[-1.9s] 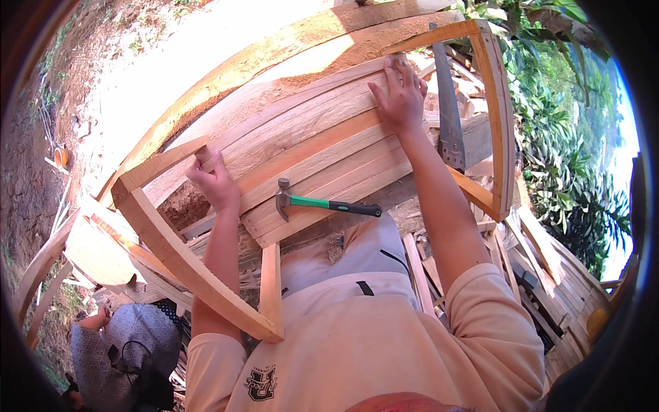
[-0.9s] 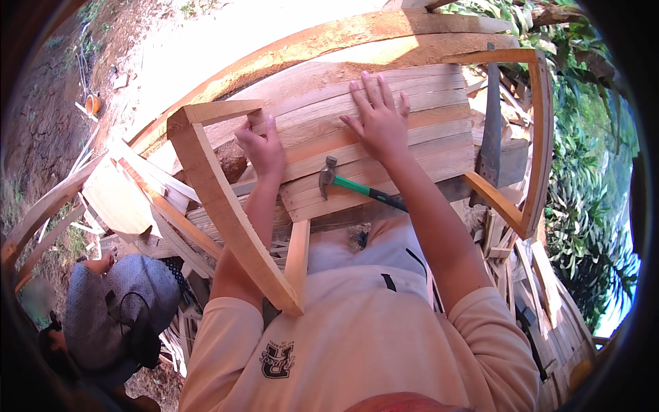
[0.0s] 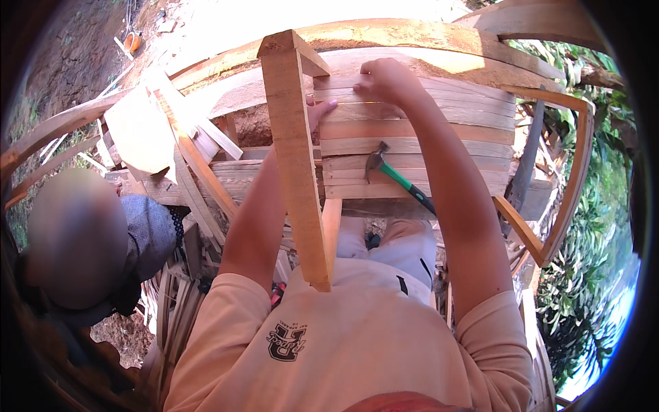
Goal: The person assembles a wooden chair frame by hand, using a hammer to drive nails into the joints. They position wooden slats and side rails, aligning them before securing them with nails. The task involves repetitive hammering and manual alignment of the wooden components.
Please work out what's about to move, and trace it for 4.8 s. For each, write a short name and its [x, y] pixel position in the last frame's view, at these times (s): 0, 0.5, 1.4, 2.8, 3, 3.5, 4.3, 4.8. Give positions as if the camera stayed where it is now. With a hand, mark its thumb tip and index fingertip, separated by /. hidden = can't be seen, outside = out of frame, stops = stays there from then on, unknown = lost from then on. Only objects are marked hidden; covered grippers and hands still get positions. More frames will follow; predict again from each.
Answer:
claw hammer with green and black handle: [399, 179] [399, 179] [399, 179] [399, 179] [399, 179] [399, 179] [405, 180] [463, 260]
left hand: [338, 103]/[312, 104] [338, 105]/[313, 115] [332, 97]/[307, 108] [292, 266]/[289, 274] [286, 234]/[283, 235] [329, 120]/[312, 121] [351, 125]/[318, 123] [144, 221]/[157, 211]
right hand: [360, 87]/[367, 77] [357, 90]/[374, 83] [476, 131]/[503, 121] [434, 118]/[447, 96] [459, 121]/[472, 107] [498, 127]/[509, 135] [424, 200]/[426, 192] [468, 279]/[470, 271]

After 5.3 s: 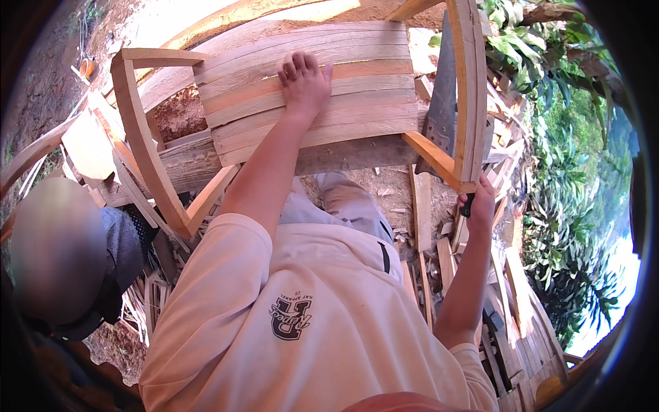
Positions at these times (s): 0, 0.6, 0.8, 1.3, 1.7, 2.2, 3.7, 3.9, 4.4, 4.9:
claw hammer with green and black handle: [467, 201] [443, 103] [445, 100] [448, 94] [455, 102] [460, 103] [461, 99] [459, 108] [463, 106] [460, 124]
left hand: [331, 68]/[309, 56] [335, 69]/[313, 58] [337, 69]/[315, 58] [352, 64]/[338, 51] [353, 62]/[344, 47] [352, 62]/[344, 50] [354, 61]/[344, 49] [359, 63]/[351, 49] [357, 61]/[348, 47] [352, 63]/[344, 47]
right hand: [473, 174]/[466, 166] [453, 122]/[451, 112] [454, 121]/[451, 112] [472, 114]/[467, 113] [476, 110]/[469, 108] [481, 113]/[474, 111] [483, 118]/[475, 113] [482, 120]/[474, 116] [486, 117]/[477, 114] [485, 136]/[476, 134]

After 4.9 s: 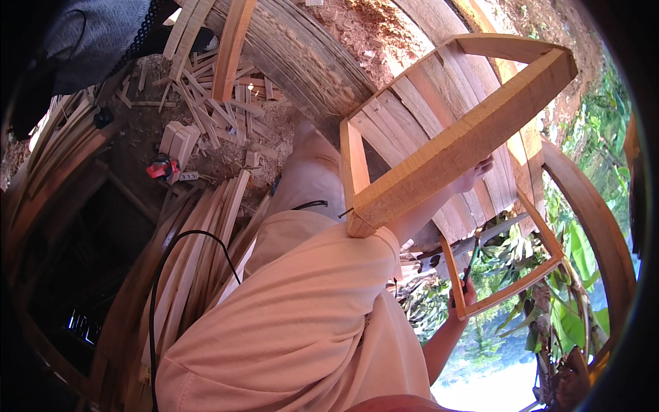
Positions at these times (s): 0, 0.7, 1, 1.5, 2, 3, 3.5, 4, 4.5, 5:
claw hammer with green and black handle: [471, 263] [476, 258] [475, 260] [479, 262] [486, 256] [493, 247] stops
left hand: [477, 172]/[485, 157] [477, 171]/[488, 156] [477, 172]/[486, 157] [475, 172]/[486, 156] [476, 170]/[480, 155] [472, 159]/[478, 144] [473, 160]/[479, 144] [477, 169]/[479, 153] stops
right hand: [470, 278]/[465, 269] [477, 275]/[474, 265] [475, 277]/[472, 267] [478, 277]/[475, 266] [484, 266]/[483, 258] [492, 260]/[490, 254] stops

